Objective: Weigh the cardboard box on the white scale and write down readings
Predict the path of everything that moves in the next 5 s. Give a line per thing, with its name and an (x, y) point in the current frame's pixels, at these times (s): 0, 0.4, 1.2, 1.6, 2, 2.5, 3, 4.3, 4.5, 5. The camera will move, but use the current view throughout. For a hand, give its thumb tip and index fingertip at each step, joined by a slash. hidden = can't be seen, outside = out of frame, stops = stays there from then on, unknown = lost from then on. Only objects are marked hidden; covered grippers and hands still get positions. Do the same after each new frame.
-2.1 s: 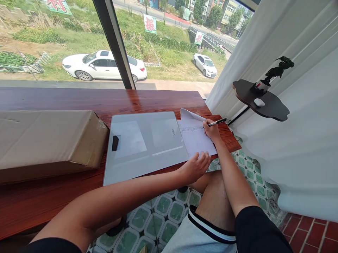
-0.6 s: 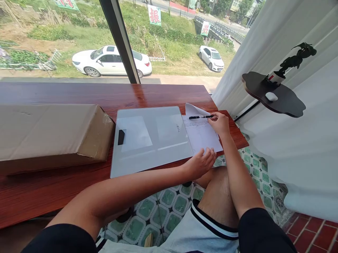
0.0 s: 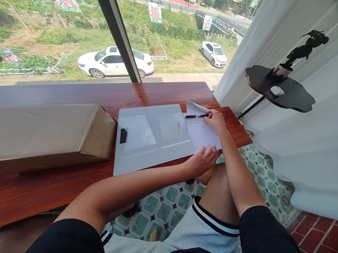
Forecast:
brown cardboard box: (55, 136) (55, 136) (55, 136) (55, 136) (55, 136) (55, 136) (55, 136) (47, 140) (49, 140) (47, 139)
left hand: (210, 162)/(217, 152) (210, 161)/(216, 152) (214, 172)/(210, 170) (189, 167)/(189, 158) (146, 147)/(147, 142) (43, 133)/(58, 127) outside outside outside outside
right hand: (206, 118)/(205, 114) (199, 112)/(199, 113) (200, 99)/(196, 111) (188, 104)/(188, 112) (181, 106)/(182, 115) (183, 110)/(184, 116) (180, 113)/(180, 118) (77, 157)/(91, 131) (73, 161)/(86, 132) (88, 163)/(86, 132)

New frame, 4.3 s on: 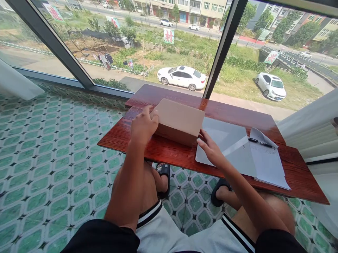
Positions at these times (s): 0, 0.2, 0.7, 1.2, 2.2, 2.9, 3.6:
brown cardboard box: (176, 122) (177, 122) (178, 121) (185, 114) (231, 123) (242, 131) (240, 133)
left hand: (156, 112)/(153, 107) (157, 112)/(155, 111) (159, 111)/(157, 111) (164, 108)/(156, 101) (204, 123)/(204, 109) (217, 133)/(216, 116) (218, 134)/(216, 118)
right hand: (198, 138)/(198, 125) (196, 139)/(196, 125) (195, 144)/(196, 125) (209, 134)/(205, 120) (271, 126)/(262, 141) (278, 130)/(269, 143) (272, 131)/(265, 144)

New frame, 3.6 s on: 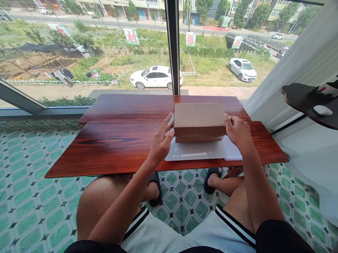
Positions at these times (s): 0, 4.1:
brown cardboard box: (200, 122) (218, 122)
left hand: (174, 129)/(172, 114) (195, 223)/(195, 220)

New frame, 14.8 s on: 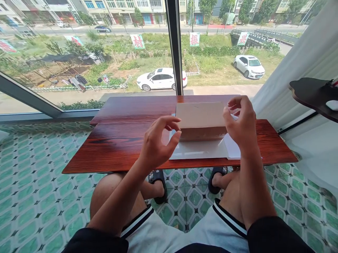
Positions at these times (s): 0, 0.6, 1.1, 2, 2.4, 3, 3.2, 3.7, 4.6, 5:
brown cardboard box: (201, 120) (201, 120) (200, 120) (197, 117) (177, 116) (142, 114) (137, 116) (140, 121) (138, 127) (137, 130)
left hand: (179, 132)/(181, 123) (188, 131)/(178, 115) (186, 129)/(179, 116) (179, 126)/(175, 114) (156, 116)/(155, 111) (106, 109)/(113, 106) (101, 111)/(109, 108) (107, 115)/(115, 115) (109, 120)/(111, 125) (110, 120)/(113, 128)
right hand: (227, 109)/(228, 107) (225, 111)/(231, 110) (222, 112)/(225, 114) (220, 108)/(221, 116) (202, 112)/(204, 120) (171, 123)/(175, 123) (166, 127)/(172, 124) (160, 143)/(171, 125) (153, 148)/(164, 120) (149, 149)/(164, 122)

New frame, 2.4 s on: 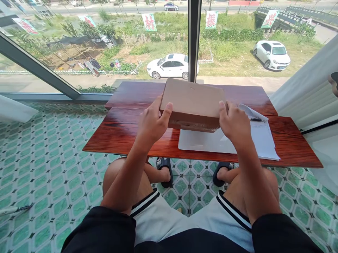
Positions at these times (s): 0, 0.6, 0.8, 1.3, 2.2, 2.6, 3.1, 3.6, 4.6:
brown cardboard box: (192, 105) (156, 100) (151, 101) (153, 107) (150, 114) stops
left hand: (172, 103)/(169, 98) (121, 91)/(127, 88) (116, 92)/(123, 90) (121, 98)/(128, 98) (123, 103)/(124, 109) (124, 104)/(126, 112) (125, 97)/(127, 93) (203, 137)/(201, 138) (262, 168)/(263, 165)
right hand: (221, 103)/(221, 112) (186, 111)/(189, 112) (181, 115)/(185, 113) (171, 132)/(183, 114) (164, 136)/(177, 109) (161, 137)/(177, 110) (178, 122)/(186, 109) (218, 114)/(213, 121) (259, 121)/(256, 117)

